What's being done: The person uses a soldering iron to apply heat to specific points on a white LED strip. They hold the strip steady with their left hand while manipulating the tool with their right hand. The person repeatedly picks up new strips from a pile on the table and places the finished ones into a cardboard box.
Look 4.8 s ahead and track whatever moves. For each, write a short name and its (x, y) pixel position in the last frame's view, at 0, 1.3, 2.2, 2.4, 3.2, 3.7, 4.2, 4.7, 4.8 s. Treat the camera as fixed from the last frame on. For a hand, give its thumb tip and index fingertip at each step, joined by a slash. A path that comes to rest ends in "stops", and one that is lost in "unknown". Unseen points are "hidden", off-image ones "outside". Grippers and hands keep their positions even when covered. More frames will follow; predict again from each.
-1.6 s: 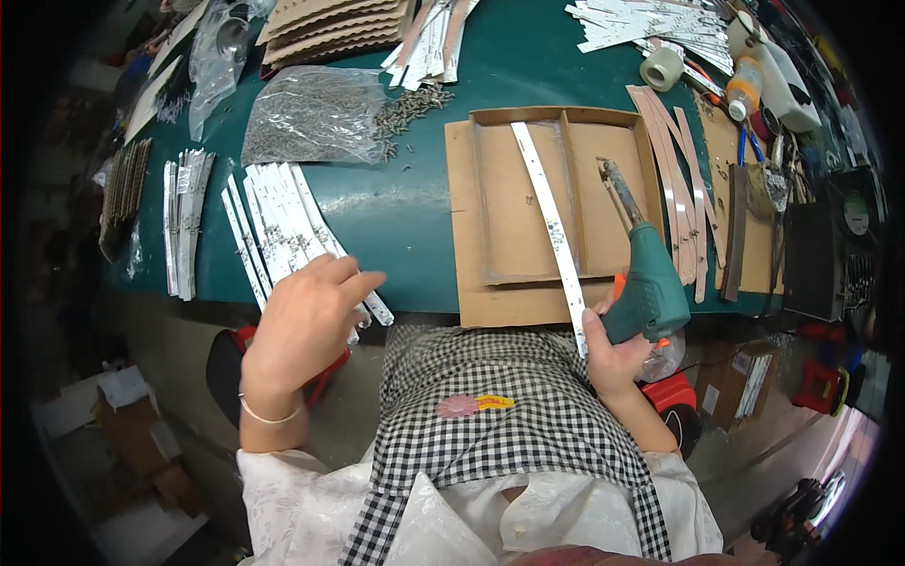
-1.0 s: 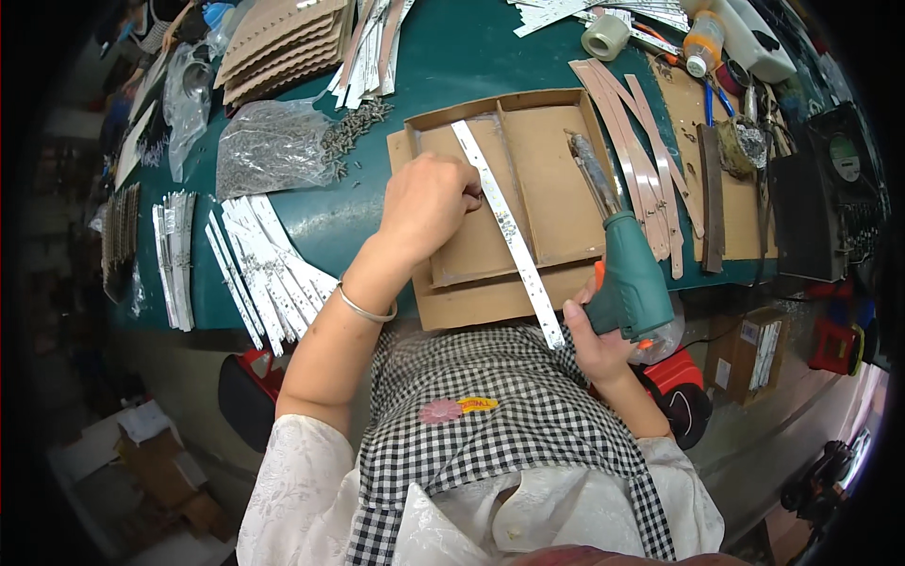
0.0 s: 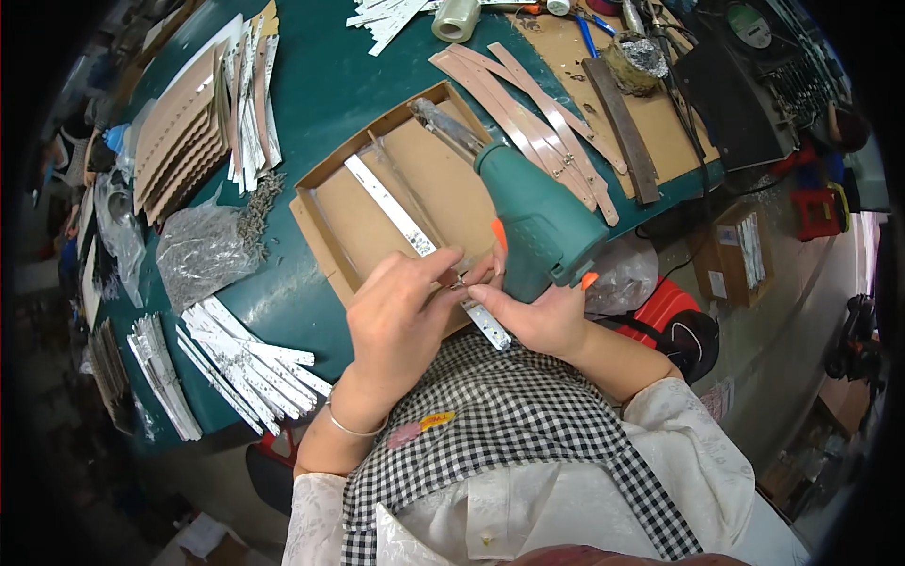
green soldering gun: (526, 201) (521, 179) (500, 198) (498, 200) (528, 198) (576, 217) (573, 225) (560, 230) (559, 231)
left hand: (456, 290)/(453, 255) (411, 257)/(409, 245) (405, 245)/(402, 233) stops
right hand: (477, 295)/(490, 254) (474, 261)/(479, 248) (474, 275)/(474, 256) (472, 278)/(474, 258) (497, 275)/(496, 223) (568, 307)/(565, 235) (567, 313)/(564, 241) (558, 310)/(554, 255) (559, 309)/(556, 257)

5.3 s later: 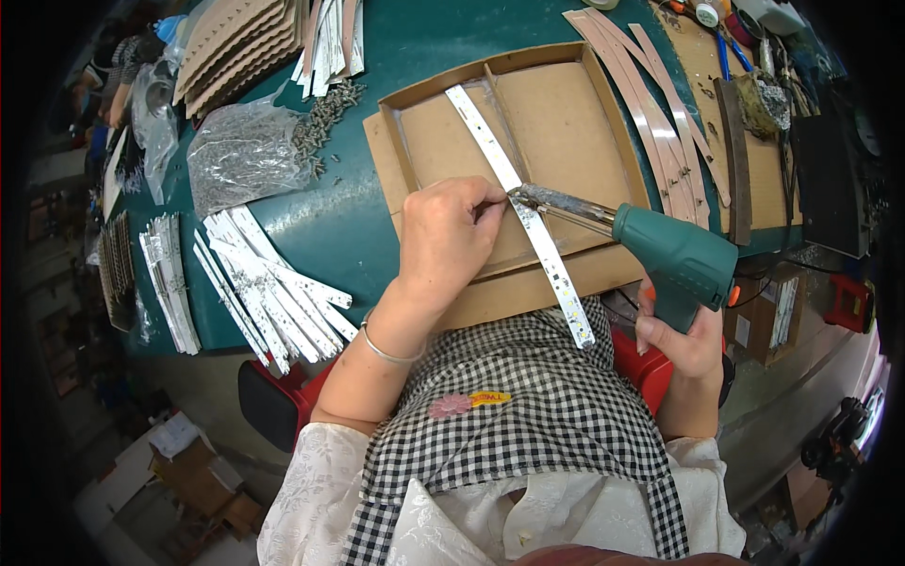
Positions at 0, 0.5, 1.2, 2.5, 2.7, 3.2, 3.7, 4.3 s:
green soldering gun: (663, 242) (706, 234) (771, 218) (674, 245) (682, 245) (729, 218) (723, 175) (706, 162)
left hand: (497, 200)/(497, 191) (500, 200)/(499, 192) (462, 218)/(464, 190) (494, 204)/(495, 195) (496, 202)/(496, 195) (495, 202)/(497, 195) (496, 204)/(498, 195) (483, 224)/(486, 205)
right hand: (640, 323)/(652, 264) (672, 320)/(683, 242) (707, 284)/(738, 219) (647, 328)/(662, 257) (653, 331)/(668, 253) (676, 305)/(702, 224) (676, 219)/(716, 188) (676, 204)/(718, 168)

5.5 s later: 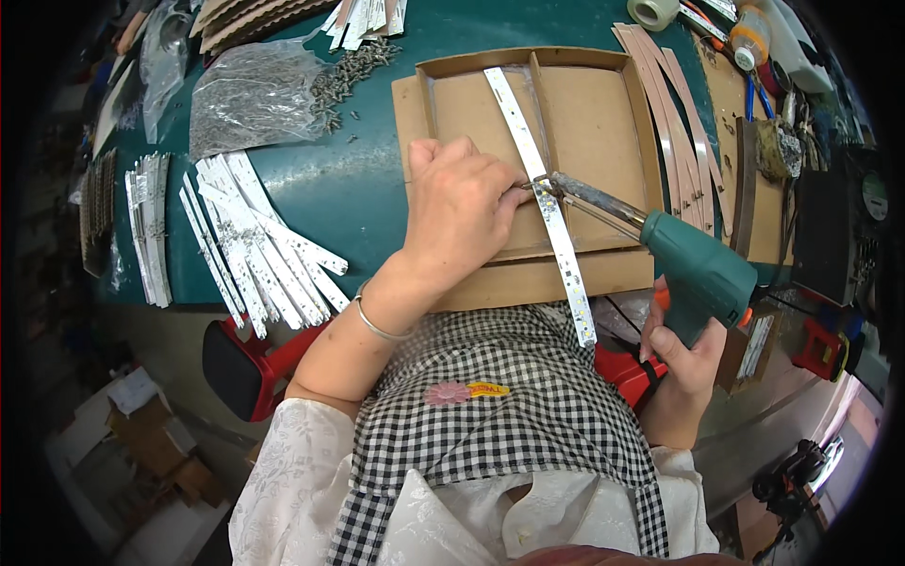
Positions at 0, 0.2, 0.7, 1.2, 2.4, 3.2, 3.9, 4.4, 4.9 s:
green soldering gun: (689, 256) (685, 256) (718, 247) (741, 248) (720, 194) (761, 239) (687, 250) (713, 249) (765, 249)
right hand: (654, 335)/(672, 268) (652, 333)/(668, 271) (675, 330)/(689, 256) (691, 327)/(707, 254) (680, 225)/(725, 202) (706, 285)/(723, 241) (659, 331)/(670, 263) (677, 331)/(689, 259) (699, 313)/(725, 246)

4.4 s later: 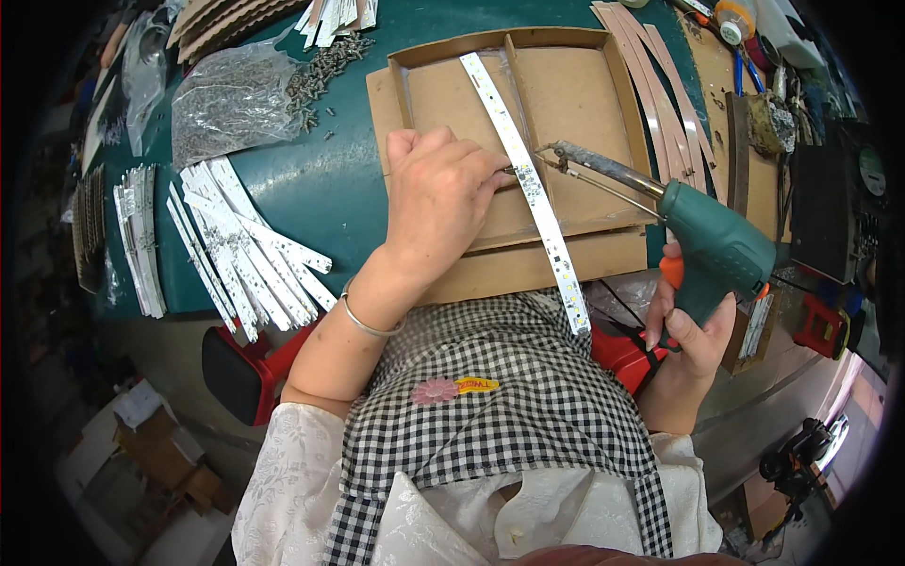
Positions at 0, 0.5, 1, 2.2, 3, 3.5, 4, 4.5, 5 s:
green soldering gun: (707, 228) (762, 225) (716, 177) (712, 167) (745, 177) (762, 238) (702, 227) (658, 212) (721, 223)
white LED strip: (532, 187) (532, 187) (532, 187) (532, 187) (525, 189) (413, 182) (224, 255) hidden hidden
white LED strip: hidden hidden hidden hidden (688, 116) (658, 196) (543, 220) (528, 197) (526, 182)
left hand: (501, 175)/(504, 164) (502, 175)/(502, 165) (498, 176)/(499, 166) (501, 178)/(500, 165) (558, 296)/(580, 272) (450, 352)/(476, 322) (269, 292)/(268, 281) (265, 329)/(261, 291) (520, 249)/(525, 170)
right hand: (674, 315)/(682, 239) (696, 295)/(720, 224) (674, 209)/(717, 188) (673, 199)/(720, 178) (700, 205)/(733, 189) (672, 287)/(720, 227) (609, 304)/(659, 232) (564, 278)/(618, 216) (592, 272)/(665, 202)

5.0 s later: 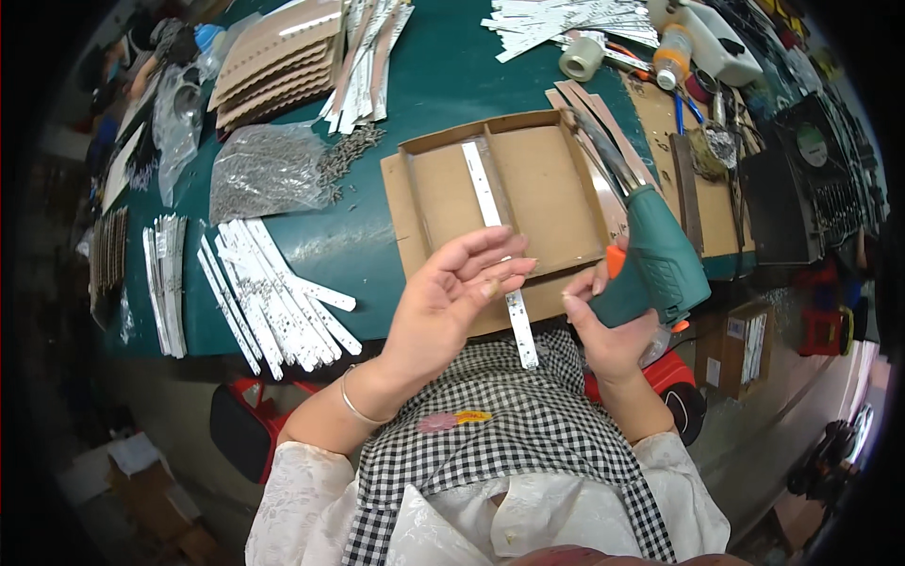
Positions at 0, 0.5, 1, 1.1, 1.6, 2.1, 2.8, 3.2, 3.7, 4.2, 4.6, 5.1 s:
green soldering gun: (659, 241) (623, 233) (579, 212) (573, 214) (564, 211) (557, 221) (551, 219) (601, 257) (569, 271) (607, 273) (630, 269) (625, 281)
white LED strip: (496, 233) (496, 233) (496, 233) (496, 233) (502, 255) stops
left hand: (498, 282)/(498, 227) (505, 289)/(530, 229) (502, 282)/(543, 259) (501, 284)/(542, 264) (499, 284)/(503, 283) (501, 279)/(486, 274) (476, 274)/(478, 265) (465, 257)/(470, 246) (475, 248)/(478, 236) stops
right hand: (560, 302)/(611, 236) (523, 292)/(538, 265) (520, 281)/(542, 252) (513, 285)/(538, 250) (517, 270)/(534, 264) (509, 281)/(533, 259) (516, 281)/(544, 238) (542, 307)/(563, 291) (520, 328)/(544, 283) (552, 337)/(574, 280) (582, 342)/(610, 272) (599, 351)/(614, 291)

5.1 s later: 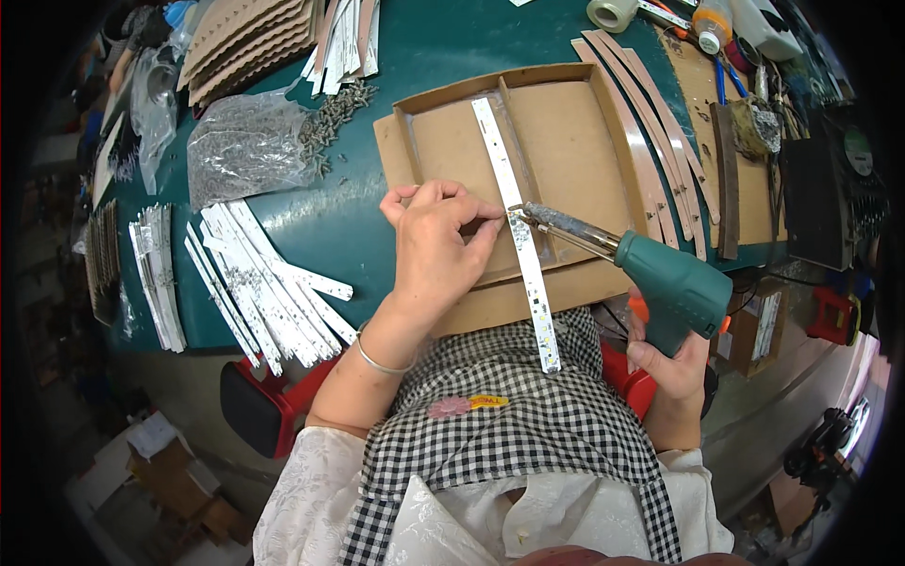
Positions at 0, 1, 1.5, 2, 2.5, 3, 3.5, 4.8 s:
green soldering gun: (665, 273) (660, 276) (704, 266) (670, 207) (659, 182) (673, 169) (690, 168) (688, 197)
left hand: (493, 224)/(494, 216) (494, 224)/(493, 214) (495, 226)/(494, 215) (474, 219)/(470, 212) (472, 211)/(467, 205) (467, 210)/(463, 200) (523, 320)/(559, 313) (525, 331)/(540, 321)
right hand: (630, 351)/(650, 283) (622, 346)/(643, 285) (656, 342)/(680, 269) (639, 267)/(677, 229) (648, 238)/(698, 195) (649, 223)/(705, 190) (678, 213)/(724, 185) (659, 228)/(724, 208)

